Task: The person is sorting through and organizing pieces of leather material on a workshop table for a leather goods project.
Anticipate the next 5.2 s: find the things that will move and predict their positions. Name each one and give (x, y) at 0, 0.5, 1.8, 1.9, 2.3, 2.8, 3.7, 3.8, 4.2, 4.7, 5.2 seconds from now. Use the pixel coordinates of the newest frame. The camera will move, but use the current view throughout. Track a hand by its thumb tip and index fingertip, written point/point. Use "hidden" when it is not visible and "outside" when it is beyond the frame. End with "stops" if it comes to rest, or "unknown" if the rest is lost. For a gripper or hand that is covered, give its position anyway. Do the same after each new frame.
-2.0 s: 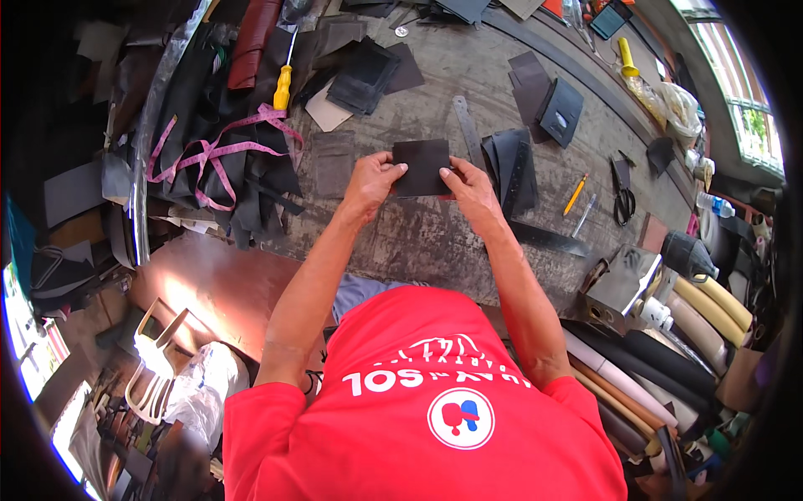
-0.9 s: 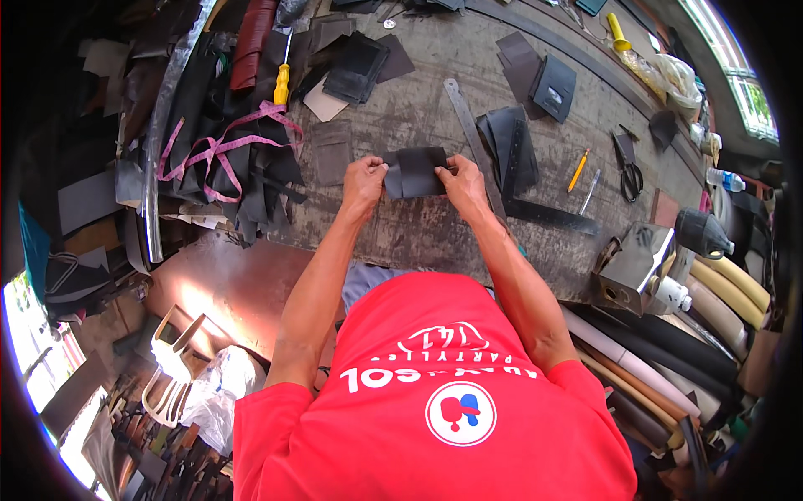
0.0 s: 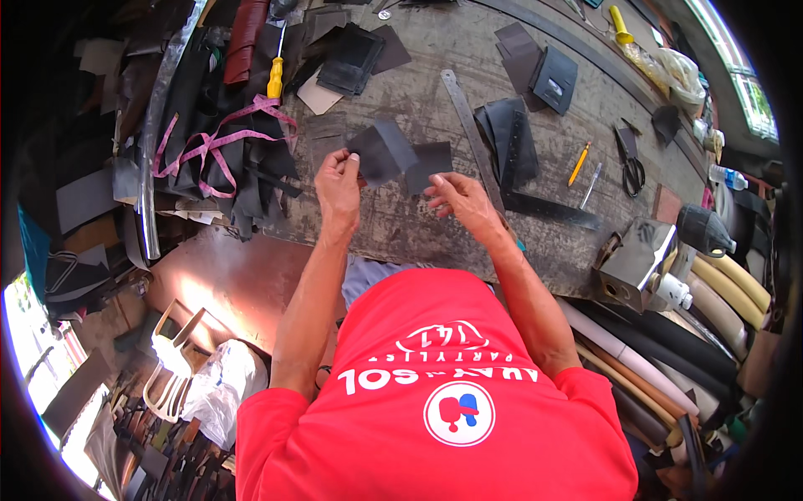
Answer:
black leather panel: (430, 164) (430, 164) (424, 153) (424, 153) (426, 152) (427, 150) (427, 150) (427, 150) (432, 149) (429, 164) (422, 127)
black leather pocket piece: (381, 152) (426, 178) (424, 177) (424, 177) (427, 178) (421, 179) (421, 179) (421, 179) (428, 178) (437, 178) hidden
left hand: (356, 156)/(356, 152) (399, 177)/(397, 173) (403, 176)/(406, 155) (405, 179)/(406, 156) (407, 182)/(405, 157) (407, 182)/(406, 157) (400, 167)/(401, 142) (407, 165)/(407, 141) (417, 166)/(408, 154) (420, 177)/(411, 171) (413, 130)/(408, 112)
right hand: (433, 184)/(431, 183) (442, 177)/(443, 173) (436, 156)/(445, 142) (436, 155)/(445, 142) (446, 158)/(455, 149) (445, 173)/(445, 154) (435, 184)/(426, 159) (435, 184)/(424, 159) (430, 187)/(422, 160) (437, 172)/(430, 136) (438, 131)/(439, 120)

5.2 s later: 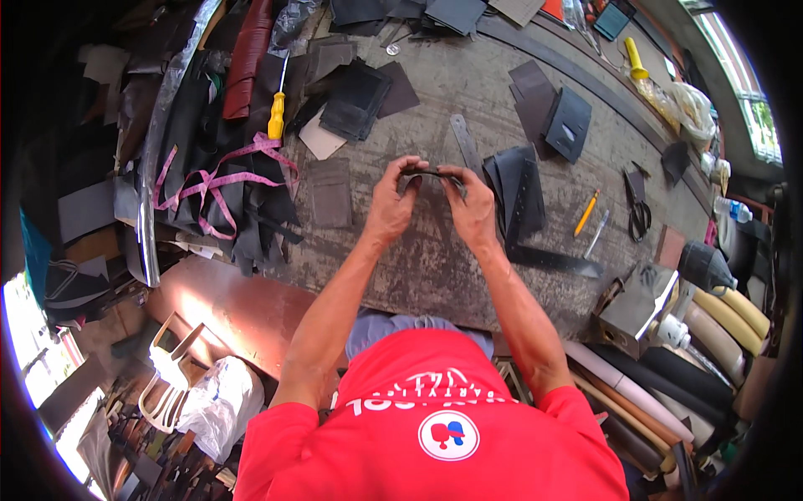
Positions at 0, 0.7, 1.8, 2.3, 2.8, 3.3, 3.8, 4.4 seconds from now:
black leather pocket piece: hidden hidden (431, 194) (417, 205) stops
left hand: (419, 179)/(415, 159) (416, 178)/(418, 159) (399, 186)/(388, 161) (381, 203)/(384, 183) (399, 206)/(403, 182) (392, 201)/(404, 179) (404, 203)/(400, 179) unknown
right hand: (446, 182)/(447, 170) (446, 185)/(445, 169) (448, 181)/(448, 171) (432, 186)/(437, 182) (431, 185)/(439, 181) (454, 199)/(449, 184) (450, 202)/(445, 183) (438, 204)/(433, 186)

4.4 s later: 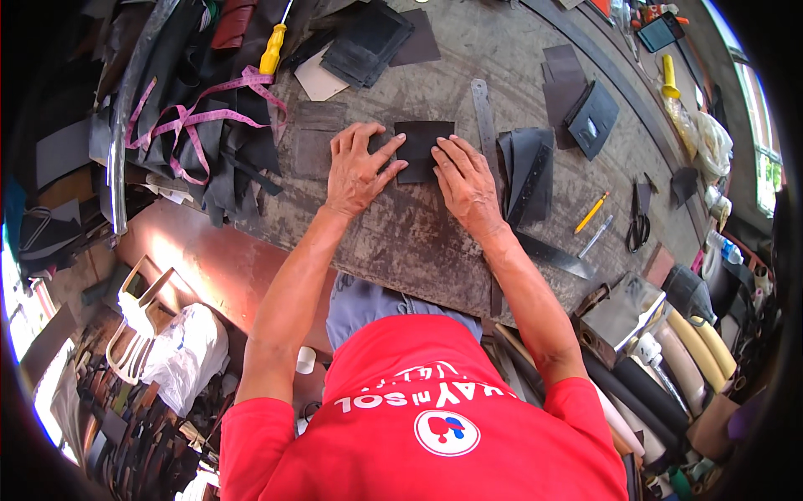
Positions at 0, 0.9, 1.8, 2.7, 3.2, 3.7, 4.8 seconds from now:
brown leather square: (419, 39) (419, 39) (419, 39) (422, 32) (431, 143) (428, 151) (421, 146)
right hand: (439, 172)/(438, 151) (443, 166)/(438, 142) (439, 78)/(451, 64) (436, 46)/(443, 44) (450, 153)/(445, 150) (435, 156)/(441, 162) (431, 152)/(437, 157)

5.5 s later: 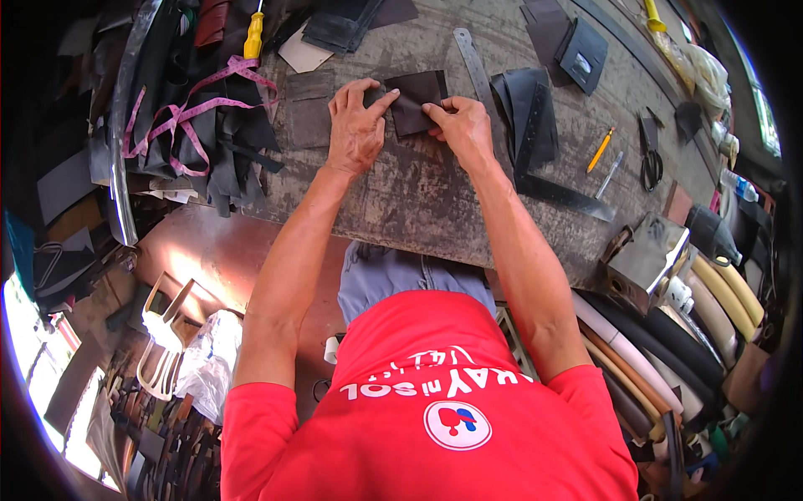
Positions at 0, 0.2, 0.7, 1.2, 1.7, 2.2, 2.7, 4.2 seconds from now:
straight steel ruler: (483, 94) (483, 94) (483, 94) (483, 94) (483, 94) (483, 94) (483, 94) (459, 146)
leather knife with teal end: (509, 208) (509, 208) (509, 208) (509, 208) (509, 208) (509, 209) (509, 209) (492, 247)
left hand: (376, 118)/(396, 95) (382, 112)/(399, 93) (399, 118)/(399, 93) (399, 119)/(399, 94) (398, 120)/(399, 95) (420, 121)/(423, 91) (416, 122)/(419, 92) (411, 121)/(413, 88)
right hand: (426, 106)/(434, 111) (424, 107)/(433, 112) (423, 108)/(435, 112) (448, 104)/(453, 87) (436, 116)/(427, 85) (435, 113)/(426, 87) (511, 221)/(521, 202) (486, 253)/(485, 243)

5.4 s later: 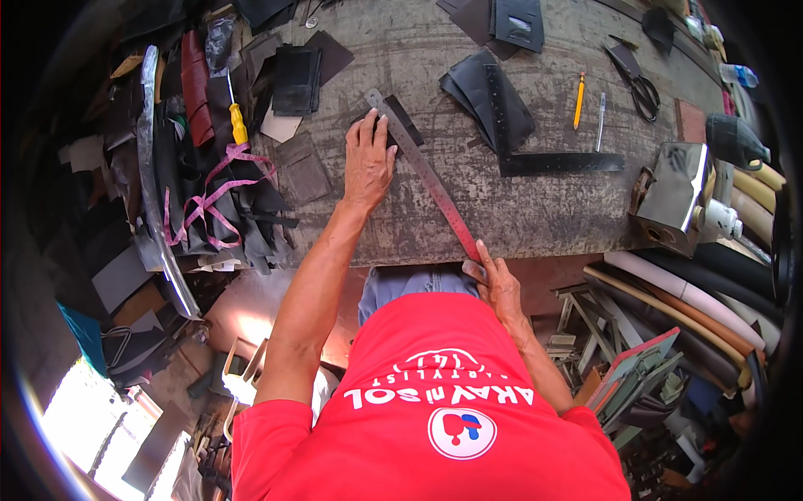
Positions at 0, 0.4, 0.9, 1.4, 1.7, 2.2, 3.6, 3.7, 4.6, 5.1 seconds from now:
leather knife with teal end: (476, 271) (477, 270) (477, 270) (474, 273) (473, 274) (475, 273) (410, 107) (411, 106) (421, 124) (483, 198)
right hand: (484, 282)/(482, 243) (486, 282)/(483, 242) (485, 283)/(484, 241) (477, 281)/(481, 241) (474, 282)/(477, 243) (477, 281)/(481, 242) (402, 106)/(402, 98) (403, 106)/(402, 98) (413, 122)/(414, 118) (463, 187)/(459, 169)

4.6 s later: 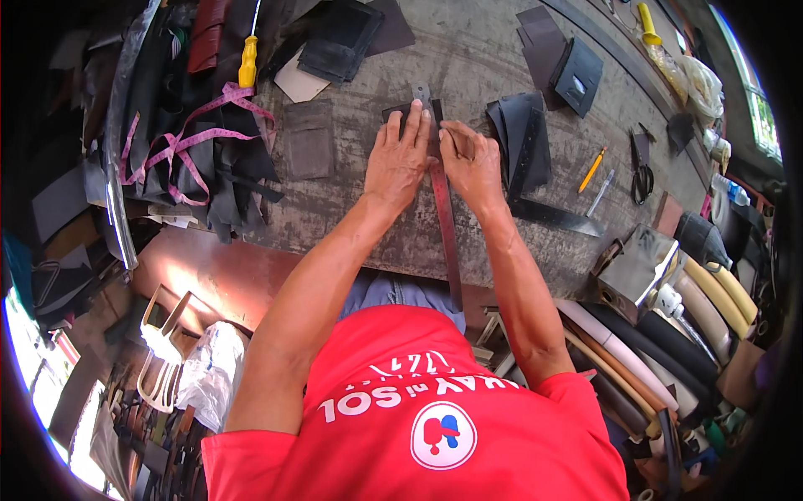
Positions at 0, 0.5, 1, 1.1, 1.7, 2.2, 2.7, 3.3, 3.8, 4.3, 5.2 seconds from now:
straight steel ruler: (442, 197) (444, 201) (443, 200) (445, 201) (445, 204) (446, 205) (448, 219) (448, 219) (448, 219) (448, 219) hidden
leather knife with teal end: (458, 142) (487, 231) (499, 240) (502, 242) (514, 252) (514, 252) (514, 252) (514, 252) (514, 252) (514, 252) hidden
dark leather offcut strips: hidden (441, 127) (441, 127) (441, 127) (455, 179) (453, 180) (462, 217) (475, 152) (457, 164) (338, 275) (242, 371)
left hand: (428, 158)/(426, 114) (433, 157)/(424, 110) (430, 156)/(423, 112) (431, 156)/(424, 111) (431, 155)/(423, 110) (424, 149)/(420, 110) (452, 192)/(456, 185) (449, 172)/(462, 160) (401, 249)/(394, 219) (361, 301)/(365, 284) (251, 368)/(250, 361)
right hand: (446, 134)/(446, 128) (468, 212)/(471, 194) (467, 159)/(468, 129) (454, 119)/(449, 90) (477, 198)/(475, 188) (463, 230)/(463, 219) (473, 213)/(474, 202) (478, 199)/(480, 180) (478, 178)/(472, 163) (492, 276)/(485, 267) (242, 383)/(240, 373)

